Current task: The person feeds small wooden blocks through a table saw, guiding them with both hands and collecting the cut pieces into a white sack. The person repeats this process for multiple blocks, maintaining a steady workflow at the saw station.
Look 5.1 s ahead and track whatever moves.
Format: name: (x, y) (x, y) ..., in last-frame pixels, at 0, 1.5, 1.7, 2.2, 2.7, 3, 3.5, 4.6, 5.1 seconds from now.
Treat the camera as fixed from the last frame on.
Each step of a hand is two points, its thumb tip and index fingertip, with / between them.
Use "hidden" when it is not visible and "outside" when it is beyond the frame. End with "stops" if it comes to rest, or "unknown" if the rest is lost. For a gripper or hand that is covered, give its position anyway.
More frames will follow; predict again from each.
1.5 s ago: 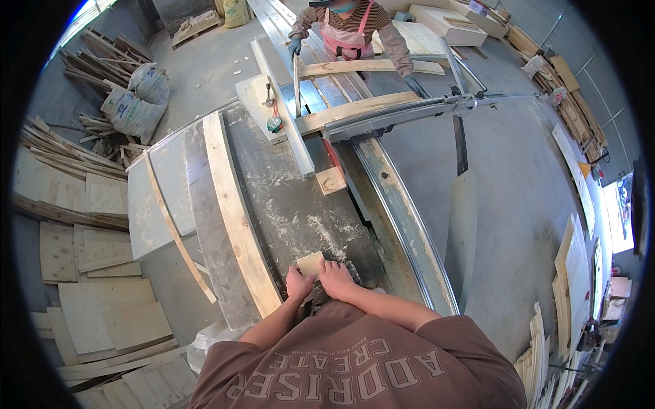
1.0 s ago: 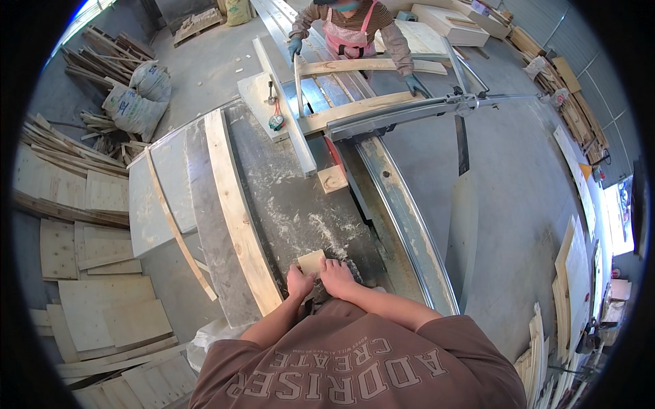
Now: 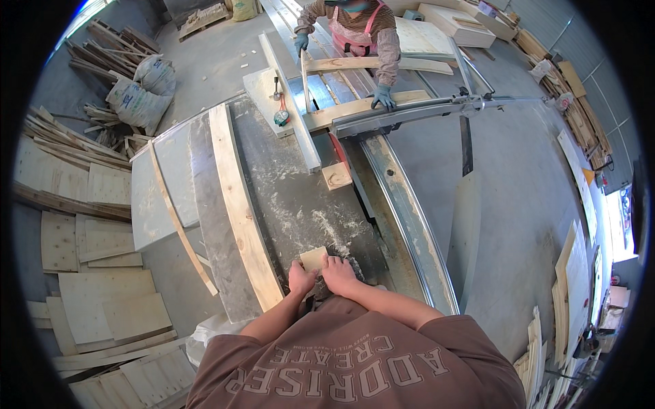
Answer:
square wooden block with a knot: (337, 176) (337, 176) (337, 176) (356, 220) (344, 198) (346, 199) (315, 262) stops
left hand: (316, 270)/(302, 264) (316, 270)/(302, 264) (316, 270)/(302, 264) (304, 277)/(288, 273) (302, 280)/(287, 277) (301, 279)/(287, 275) (306, 264)/(307, 262) (313, 277)/(303, 247) (320, 271)/(305, 255)
right hand: (330, 274)/(327, 254) (329, 273)/(328, 256) (329, 266)/(330, 248) (350, 231)/(372, 211) (339, 212)/(357, 193) (341, 216)/(357, 195) (331, 273)/(314, 244) (334, 269)/(316, 246) (322, 244)/(322, 242)

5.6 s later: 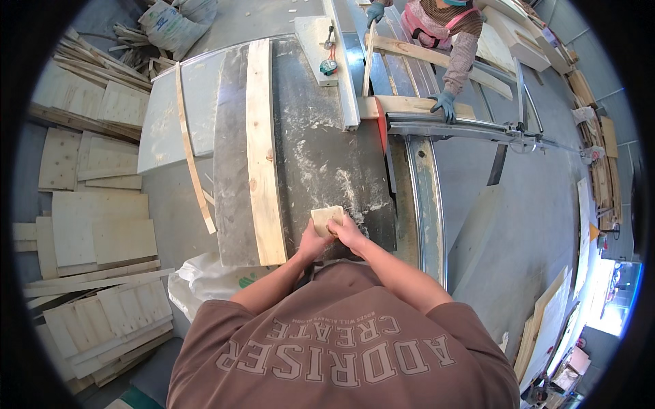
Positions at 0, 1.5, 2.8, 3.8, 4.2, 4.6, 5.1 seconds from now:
square wooden block: (367, 107) (349, 168) (329, 222) stops
left hand: (333, 236)/(321, 220) (313, 239)/(301, 232) (326, 241)/(315, 200) (320, 242)/(323, 210) stops
right hand: (328, 219)/(328, 215) (358, 176)/(350, 153) (332, 236)/(342, 199) (339, 238)/(333, 207) stops

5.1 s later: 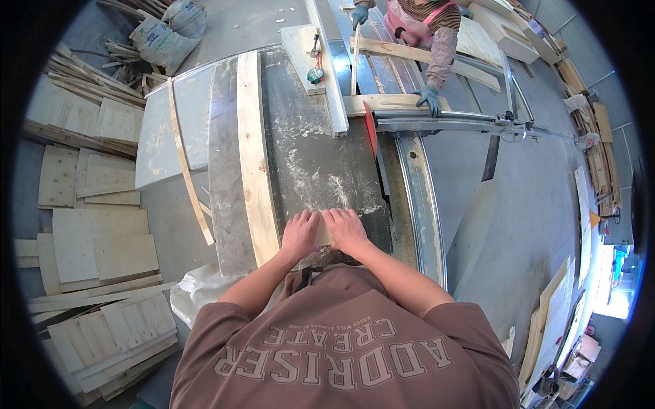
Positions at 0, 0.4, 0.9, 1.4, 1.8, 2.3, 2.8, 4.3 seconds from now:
square wooden block: hidden hidden hidden hidden (360, 131) (360, 131) (366, 183) (324, 229)
left hand: (316, 248)/(316, 216) (315, 247)/(316, 217) (311, 247)/(310, 218) (307, 245)/(309, 215) (313, 248)/(315, 216) (320, 248)/(311, 207) (313, 244)/(289, 217) (316, 247)/(316, 213)
right hand: (334, 243)/(327, 214) (334, 242)/(326, 214) (323, 238)/(319, 217) (320, 235)/(317, 216) (329, 243)/(324, 213) (340, 212)/(351, 195) (363, 199)/(377, 179) (334, 245)/(329, 213)

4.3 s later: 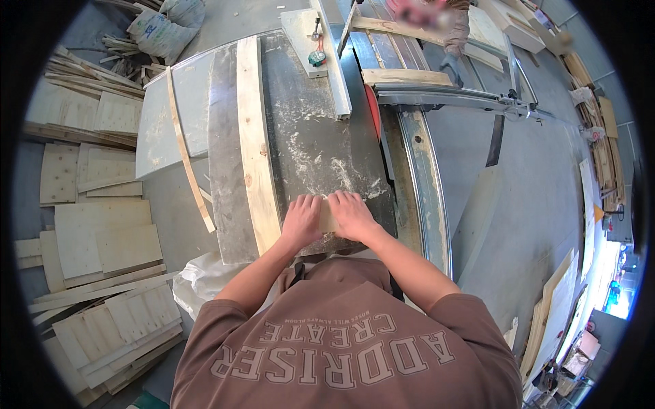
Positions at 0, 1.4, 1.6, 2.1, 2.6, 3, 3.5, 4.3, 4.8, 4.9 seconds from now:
stack of square wooden blocks: (326, 219) (214, 243) (175, 282) (211, 296) hidden hidden hidden hidden hidden hidden
left hand: (318, 233)/(318, 198) (211, 258)/(200, 246) (171, 293)/(172, 279) (207, 300)/(216, 297) (221, 295)/(212, 301) (216, 283)/(212, 286) (274, 240)/(257, 228) (351, 241)/(340, 217) (354, 243)/(343, 220) (353, 244)/(343, 222)
right hand: (337, 231)/(332, 197) (214, 256)/(204, 223) (170, 286)/(167, 258) (202, 298)/(211, 296) (228, 296)/(224, 288) (240, 282)/(243, 276) (318, 243)/(321, 237) (356, 237)/(359, 229) (360, 233)/(361, 226) (359, 222)/(359, 214)

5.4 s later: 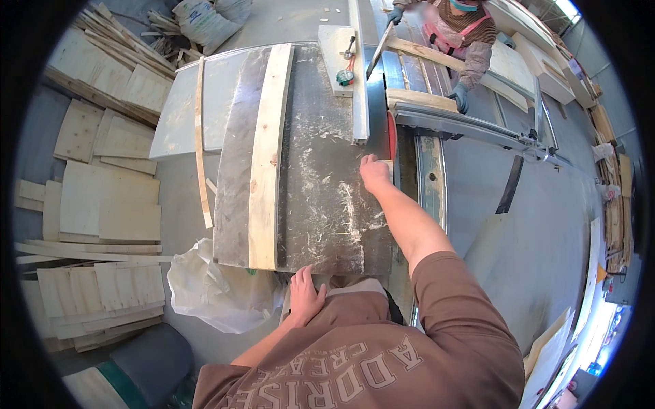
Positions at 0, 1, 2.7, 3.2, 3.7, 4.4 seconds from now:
square wooden block: (382, 171) (348, 244) stops
square wooden block: hidden hidden (387, 123) (387, 123) (387, 123) (352, 180)
left hand: (324, 286)/(311, 265) (335, 256)/(331, 242) (333, 255)/(339, 233) (333, 255)/(338, 232) (336, 255)/(338, 226) (321, 268)/(302, 243)
right hand: (370, 179)/(369, 156) (348, 260)/(364, 247) (356, 253)/(357, 242) (357, 249)/(357, 242) (357, 238)/(358, 229) (363, 187)/(358, 163)

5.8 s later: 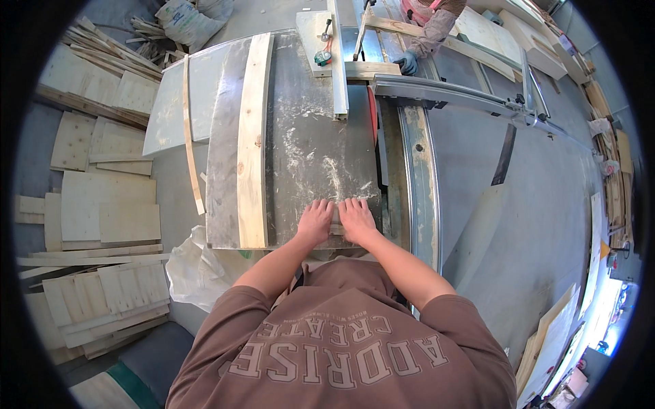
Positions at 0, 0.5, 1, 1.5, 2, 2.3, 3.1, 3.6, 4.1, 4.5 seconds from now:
square wooden block: hidden hidden hidden hidden (357, 83) (357, 83) (357, 83) (360, 140) (336, 173) (324, 216)
left hand: (325, 226)/(330, 206) (327, 233)/(329, 208) (328, 236)/(330, 208) (327, 236)/(330, 208) (326, 234)/(329, 208) (327, 235)/(330, 207) (327, 234)/(330, 208) (324, 240)/(301, 209) (309, 249)/(289, 227) (317, 233)/(315, 218)
right hand: (348, 231)/(344, 206) (348, 230)/(342, 205) (348, 228)/(343, 206) (347, 231)/(343, 206) (348, 230)/(343, 205) (348, 228)/(343, 205) (347, 230)/(344, 205) (353, 166)/(349, 148) (347, 181)/(338, 156) (333, 235)/(329, 195)

